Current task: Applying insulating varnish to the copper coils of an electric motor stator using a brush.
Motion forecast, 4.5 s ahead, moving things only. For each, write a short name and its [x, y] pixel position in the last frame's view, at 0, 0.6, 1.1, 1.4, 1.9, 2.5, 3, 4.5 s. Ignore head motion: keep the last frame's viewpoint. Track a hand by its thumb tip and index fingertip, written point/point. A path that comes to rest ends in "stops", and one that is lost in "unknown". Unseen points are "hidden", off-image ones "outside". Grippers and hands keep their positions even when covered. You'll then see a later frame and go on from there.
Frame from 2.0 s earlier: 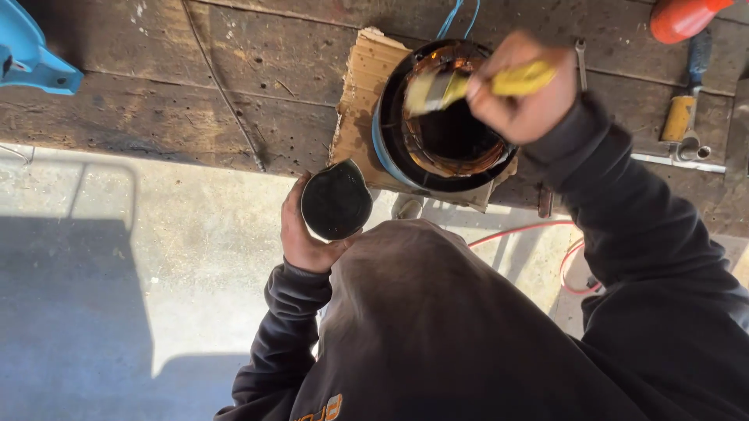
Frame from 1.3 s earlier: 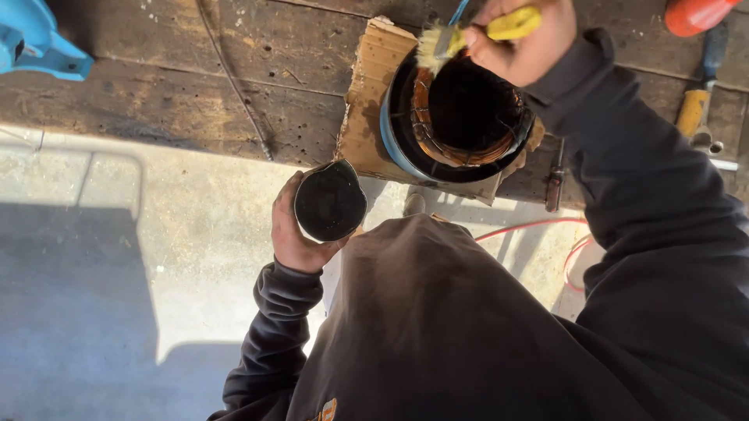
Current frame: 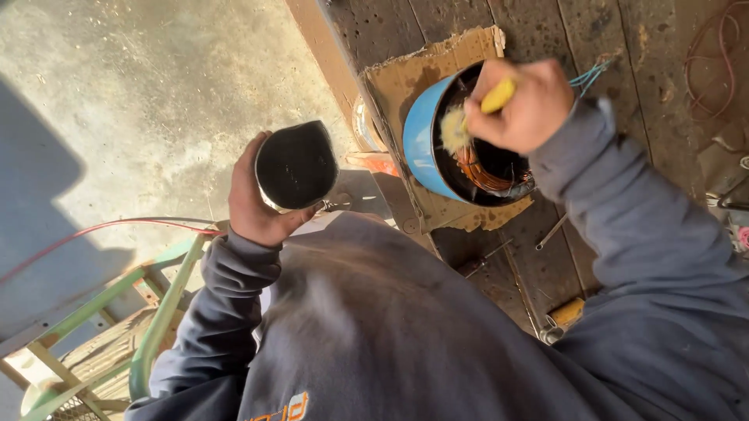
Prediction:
metal varnish can with spout: [296, 166] [277, 155] [294, 155] [295, 161] [332, 161] [382, 95] [384, 98] [364, 100]
yellow-handled paintbrush: [480, 110] [484, 88] [506, 132] [499, 153] [527, 176] [385, 143] [425, 204] [523, 232]
left hand: [316, 207]/[255, 137] [301, 198]/[238, 129] [311, 200]/[258, 122] [315, 207]/[262, 132] [336, 207]/[303, 118] [361, 130]/[400, 61] [357, 128]/[410, 60] [350, 156]/[348, 51]
right hand: [468, 101]/[493, 99] [478, 84]/[500, 77] [495, 138]/[520, 140] [492, 164]/[512, 159] [514, 182]/[541, 186] [375, 129]/[396, 130] [431, 215]/[425, 206] [492, 231]/[489, 251]

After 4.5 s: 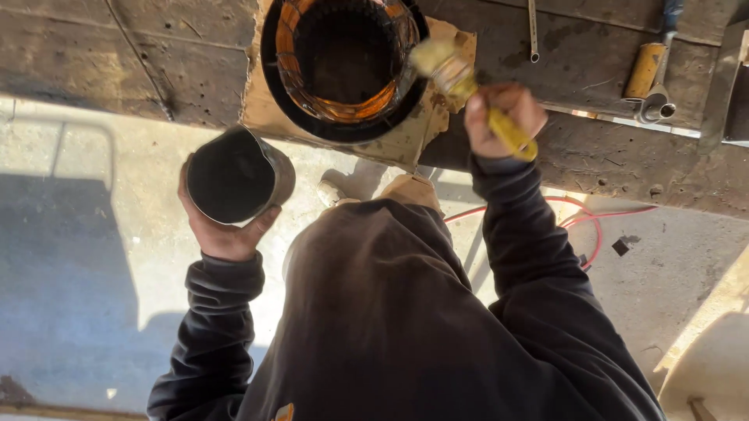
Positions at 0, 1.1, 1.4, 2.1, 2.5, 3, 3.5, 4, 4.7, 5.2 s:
metal varnish can with spout: [240, 177] [351, 240] [368, 234] [354, 240] [342, 217] [288, 227] [235, 208] [151, 90] outside [146, 4]
yellow-handled paintbrush: [474, 98] outside outside outside outside [324, 235] [290, 239] [319, 185] [284, 164] [226, 182]
left hand: [279, 216]/[193, 168] [402, 229]/[321, 267] [416, 219]/[334, 258] [400, 223]/[324, 257] [386, 219]/[303, 228] [316, 253]/[254, 214] [248, 241]/[209, 175] [149, 138]/[132, 43] [78, 30]/outside [133, 38]/outside
right hand: [447, 130]/[464, 146] outside outside outside outside [309, 237]/[312, 224] [277, 244]/[293, 239] [312, 188]/[322, 190] [269, 152]/[276, 154] [220, 186]/[234, 194]

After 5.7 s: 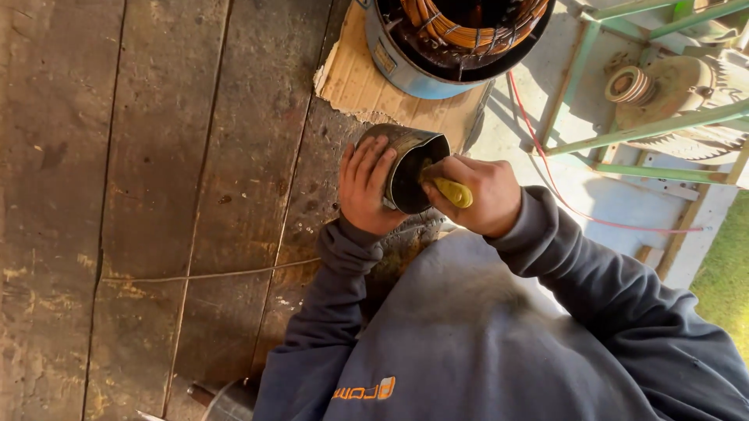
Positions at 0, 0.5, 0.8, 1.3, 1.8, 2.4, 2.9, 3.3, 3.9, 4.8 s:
metal varnish can with spout: [404, 167] [379, 156] [345, 155] [340, 165] [333, 174] [332, 174] [321, 165] [313, 160] [329, 148] [426, 152]
yellow-handled paintbrush: [445, 187] [494, 120] [448, 81] hidden hidden hidden outside outside outside [475, 128]
left hand: [424, 195]/[389, 148] [394, 183]/[345, 137] [367, 178]/[305, 140] [365, 190]/[297, 152] [358, 196]/[291, 162] [357, 194]/[290, 163] [345, 187]/[277, 152] [338, 180]/[271, 149] [358, 173]/[289, 132] [442, 173]/[388, 138]
right hand: [426, 192]/[434, 181] [475, 137]/[484, 124] [447, 104]/[456, 93] [465, 68]/[471, 58] [520, 103]/[528, 93] [559, 115]/[566, 104] [577, 62]/[582, 49] [576, 42]/[580, 29] [556, 17]/[557, 2] [463, 140]/[471, 126]

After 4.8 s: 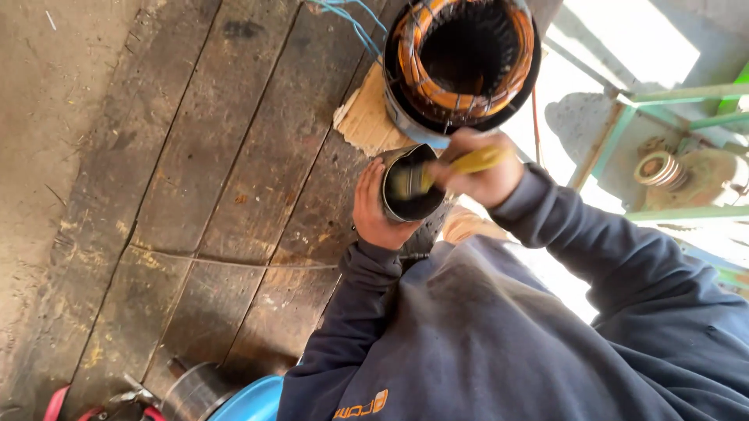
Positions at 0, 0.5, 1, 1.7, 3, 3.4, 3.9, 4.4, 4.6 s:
metal varnish can with spout: [412, 185] [392, 169] [406, 193] [447, 248] [577, 149] [455, 151] [393, 139] [378, 145] [394, 140]
yellow-handled paintbrush: [447, 170] outside outside [600, 29] [628, 138] [589, 63] [502, 8] [503, 9] [509, 1]
left hand: [426, 206]/[379, 167] [411, 199]/[354, 164] [416, 218]/[361, 180] [446, 257]/[397, 215] [569, 182]/[519, 137] [481, 206]/[422, 154] [436, 195]/[369, 150] [419, 196]/[347, 163] [422, 199]/[352, 161]
right hand: [435, 177]/[446, 167] outside outside [583, 26]/[599, 17] [576, 171]/[584, 147] [629, 65]/[602, 78] [508, 28]/[520, 25] [498, 28]/[507, 29] [500, 35]/[512, 31]

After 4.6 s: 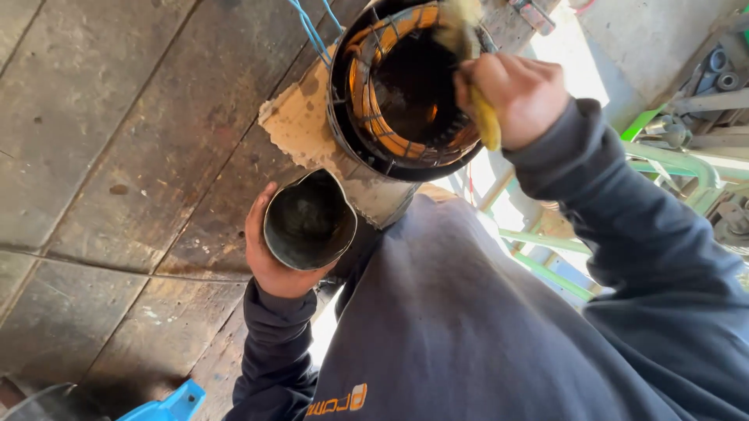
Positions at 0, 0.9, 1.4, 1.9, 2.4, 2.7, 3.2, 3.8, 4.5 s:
metal varnish can with spout: [310, 220] [342, 214] [314, 205] [243, 177] [247, 166] stops
yellow-handled paintbrush: [473, 72] [510, 215] [352, 205] [259, 164] [265, 153] stops
dark-handled screwdriver: [528, 11] hidden hidden hidden [535, 116] [498, 95] [498, 83] stops
left hand: [341, 244]/[261, 197] [353, 245]/[279, 190] [335, 240]/[260, 197] [275, 192]/[186, 187] [328, 237]/[294, 230] [487, 159]/[478, 98] [501, 152]/[475, 73] stops
right hand: [455, 92]/[467, 93] [444, 234]/[459, 217] [554, 73]/[542, 87] [523, 37]/[520, 30] [543, 174]/[542, 139] [505, 146]/[499, 121] [514, 133]/[503, 126] [510, 135]/[504, 127] [515, 137]/[512, 121]

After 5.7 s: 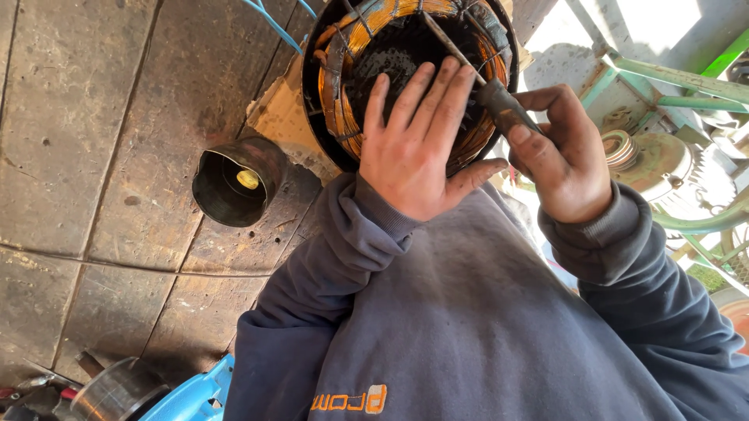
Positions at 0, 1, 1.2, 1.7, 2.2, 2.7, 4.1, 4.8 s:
yellow-handled paintbrush: [246, 180] [246, 180] [246, 180] [246, 180] [246, 180] [246, 180] [265, 171] [271, 173]
dark-handled screwdriver: [490, 91] [498, 92] [491, 92] [491, 91] [498, 94] [501, 93] [478, 47] outside
left hand: [500, 161]/[464, 67] [508, 167]/[476, 71] [503, 164]/[468, 68] [500, 162]/[466, 68] [506, 163]/[473, 69] [507, 164]/[476, 73] [292, 193]/[204, 187] [293, 198]/[211, 190]
right hand: [519, 132]/[516, 108] [529, 134]/[525, 109] [521, 131]/[516, 106] [520, 131]/[515, 108] [527, 133]/[523, 110] [529, 134]/[527, 112] [515, 49]/[511, 28] outside

